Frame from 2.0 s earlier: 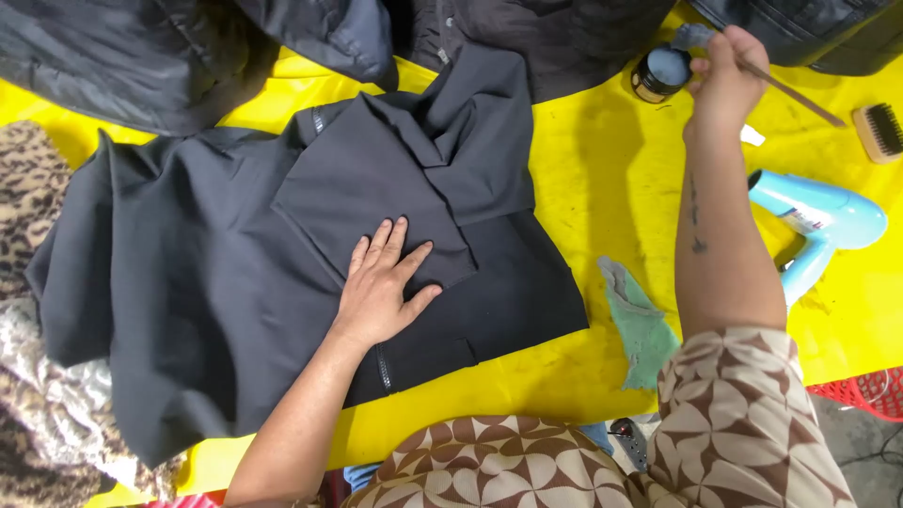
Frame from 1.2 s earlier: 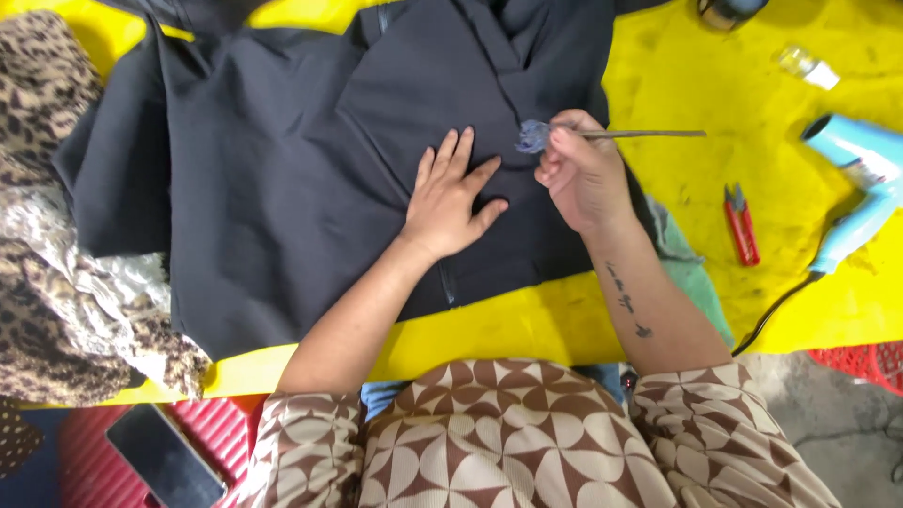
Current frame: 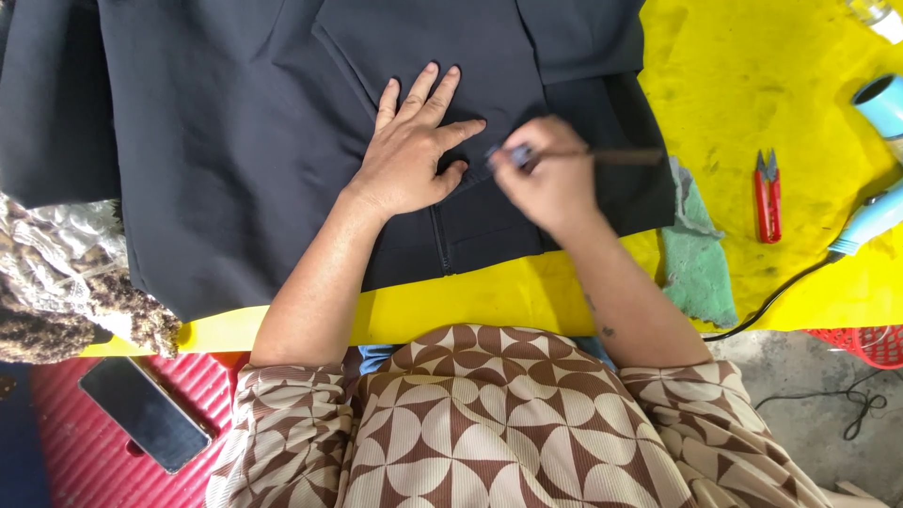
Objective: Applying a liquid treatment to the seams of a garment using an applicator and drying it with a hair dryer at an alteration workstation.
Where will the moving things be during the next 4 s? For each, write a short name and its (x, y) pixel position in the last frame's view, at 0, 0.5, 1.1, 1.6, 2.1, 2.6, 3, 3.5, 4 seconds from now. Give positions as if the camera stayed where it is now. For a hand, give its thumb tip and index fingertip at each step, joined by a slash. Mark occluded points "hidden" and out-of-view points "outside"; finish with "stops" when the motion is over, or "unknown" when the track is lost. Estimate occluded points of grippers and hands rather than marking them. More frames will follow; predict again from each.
wooden stick applicator with blue cloth tip: (576, 157) (534, 143) (543, 155) (544, 150) (552, 148) (565, 146) (550, 155) (552, 159) (562, 154)
left hand: (461, 167)/(483, 125) (452, 189)/(478, 125) (459, 193)/(477, 125) (458, 192)/(482, 135) (463, 191)/(479, 138) stops
right hand: (497, 151)/(510, 154) (459, 169)/(472, 162) (479, 155)/(488, 148) (475, 165)/(484, 155) (490, 154)/(497, 148) (501, 150)/(512, 147) (471, 168)/(480, 159) (480, 166)/(487, 161) (499, 157)/(503, 157)

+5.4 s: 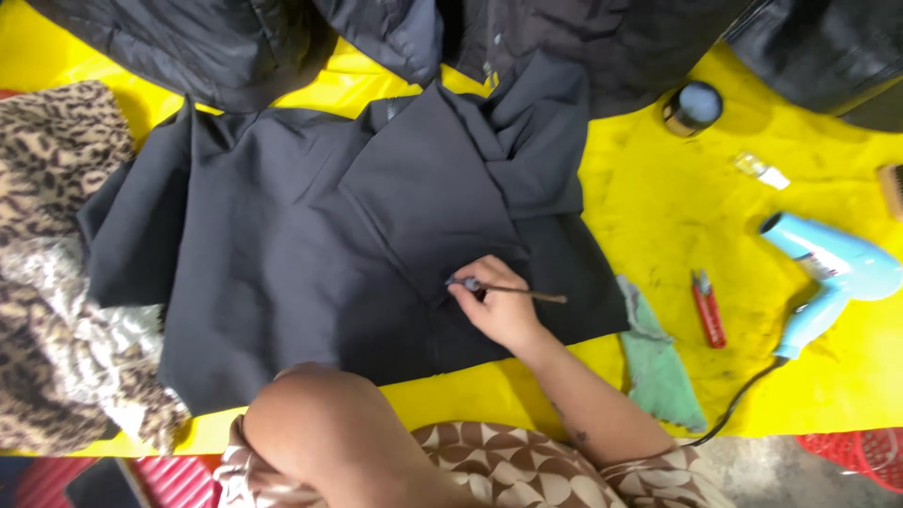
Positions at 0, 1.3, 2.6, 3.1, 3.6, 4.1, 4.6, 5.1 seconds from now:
wooden stick applicator with blue cloth tip: (509, 291) (579, 224) (512, 299) (524, 284) (523, 274) (521, 282) (527, 265) (529, 273)
left hand: (516, 342)/(541, 328) (457, 280)/(472, 272) (452, 279)/(464, 252) stops
right hand: (452, 285)/(456, 275) (507, 228)/(513, 218) (460, 278)/(463, 267) (464, 277)/(466, 263) (461, 272)/(467, 260) (468, 268)/(475, 257) (473, 257)/(482, 244) (479, 257)/(486, 246)

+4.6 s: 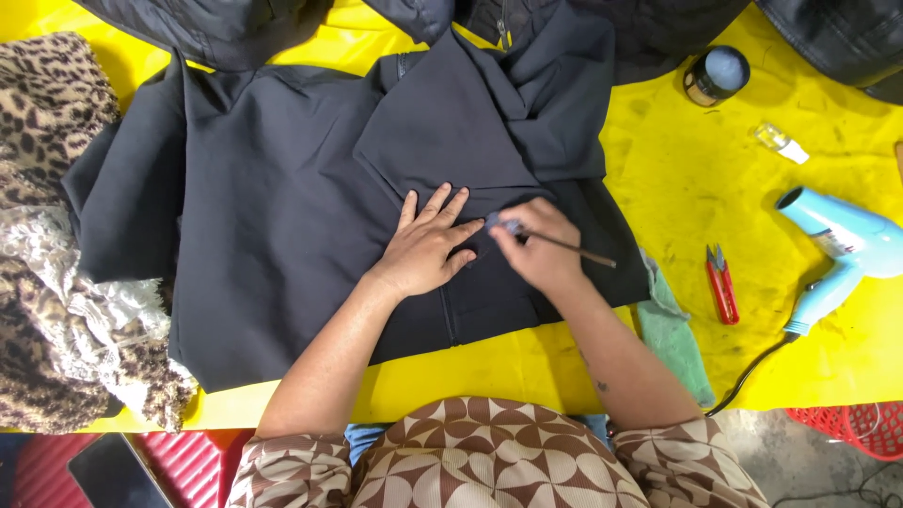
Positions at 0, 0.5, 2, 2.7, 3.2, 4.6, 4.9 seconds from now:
wooden stick applicator with blue cloth tip: (550, 240) (551, 248) (571, 238) (845, 65) (796, 42) (831, 50) (848, 74)
right hand: (493, 230)/(502, 217) (499, 230)/(507, 219) (513, 217)/(523, 202) (753, 62)/(776, 60) (727, 52)/(746, 62) (749, 35)/(761, 43) (773, 47)/(775, 51)

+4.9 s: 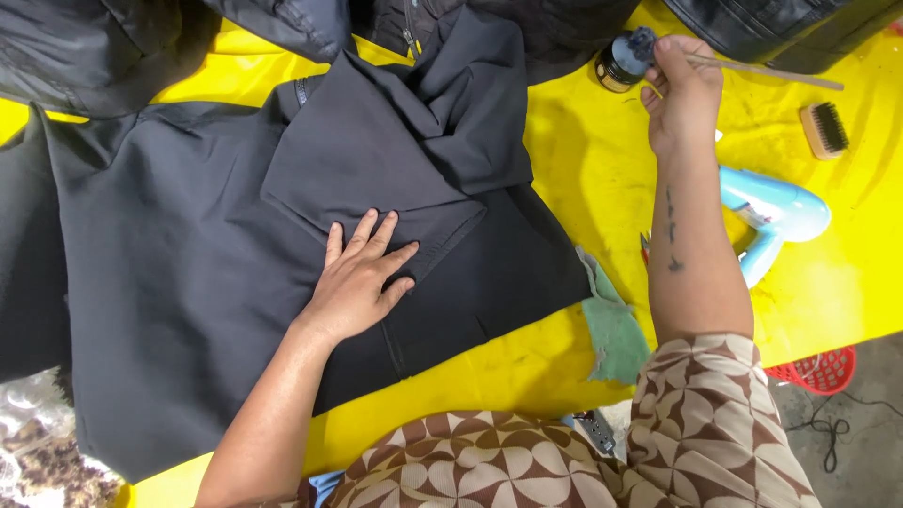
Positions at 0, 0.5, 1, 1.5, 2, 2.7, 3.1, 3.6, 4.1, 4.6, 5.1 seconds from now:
wooden stick applicator with blue cloth tip: (734, 65) (561, 201) (491, 271) (482, 271) (497, 238) (500, 267) (505, 251) (488, 263) (485, 258) (481, 272) (482, 260)
left hand: (409, 281)/(416, 246) (404, 291)/(413, 259) (395, 294)/(409, 256) (397, 290)/(411, 255) (398, 292)/(411, 254) (403, 291)/(412, 255) (404, 289)/(412, 255) (404, 290)/(411, 256) (404, 294)/(412, 266) stops
right hand: (664, 43)/(666, 47) (490, 207)/(497, 191) (414, 280)/(421, 271) (411, 274)/(415, 275) (441, 236)/(444, 239) (420, 267)/(422, 256) (429, 252)/(434, 242) (414, 269)/(421, 253) (415, 279)/(418, 263) (419, 275)/(424, 260) (421, 266)/(428, 252)

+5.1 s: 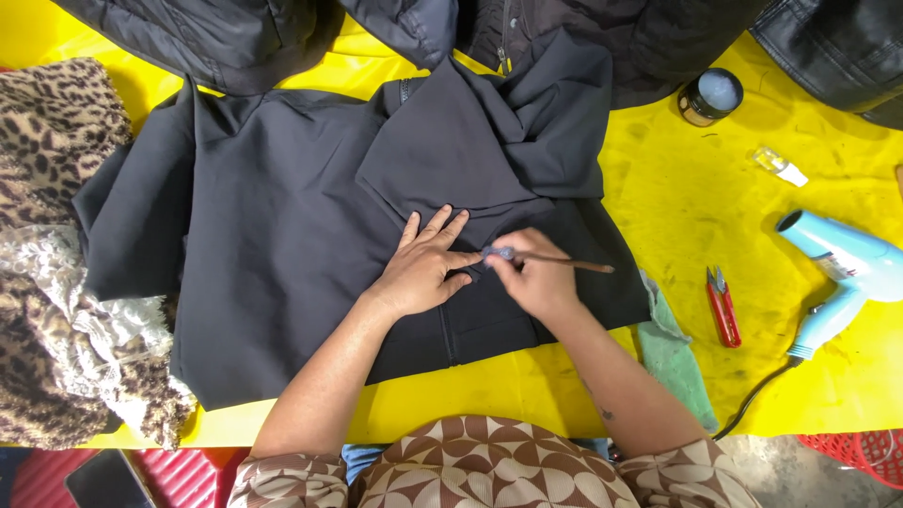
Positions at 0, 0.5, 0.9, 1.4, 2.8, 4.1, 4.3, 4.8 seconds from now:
wooden stick applicator with blue cloth tip: (546, 260) (549, 264) (539, 267) (538, 263) (535, 253) (562, 237) (552, 263) (553, 263)
right hand: (487, 257)/(496, 245) (494, 257)/(503, 245) (474, 270)/(485, 255) (479, 261)/(487, 253) (475, 262)/(480, 248) (504, 227)/(511, 217) (478, 266)/(489, 254) (484, 264)/(493, 250)

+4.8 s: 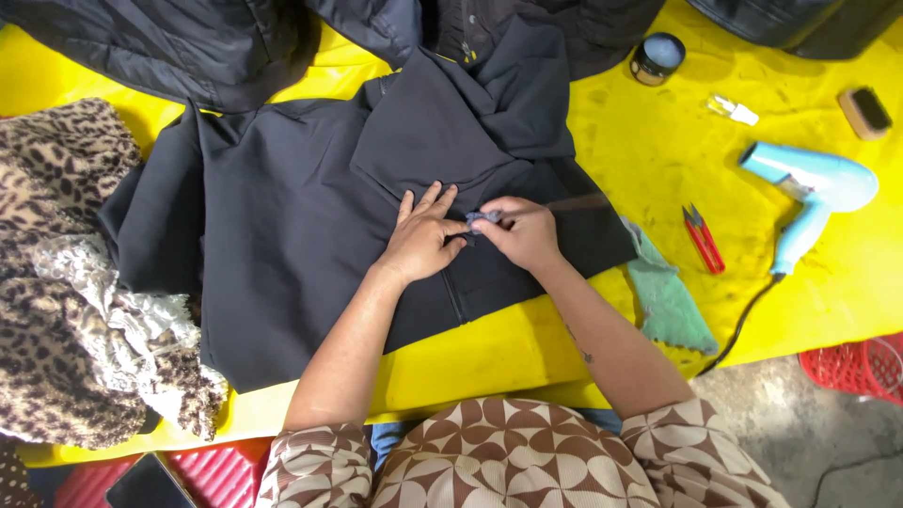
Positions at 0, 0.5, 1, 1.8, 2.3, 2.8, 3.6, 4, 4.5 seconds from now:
wooden stick applicator with blue cloth tip: (538, 209) (537, 213) (534, 218) (549, 215) (556, 191) (562, 181) (540, 204) (552, 175) (545, 176)
right hand: (476, 220)/(483, 207) (488, 201)/(492, 192) (484, 215)/(487, 205) (483, 220)/(495, 199) (497, 201)/(505, 189) (501, 194)/(509, 181) (483, 214)/(490, 204) (495, 180)/(503, 170) (494, 181)/(504, 172)

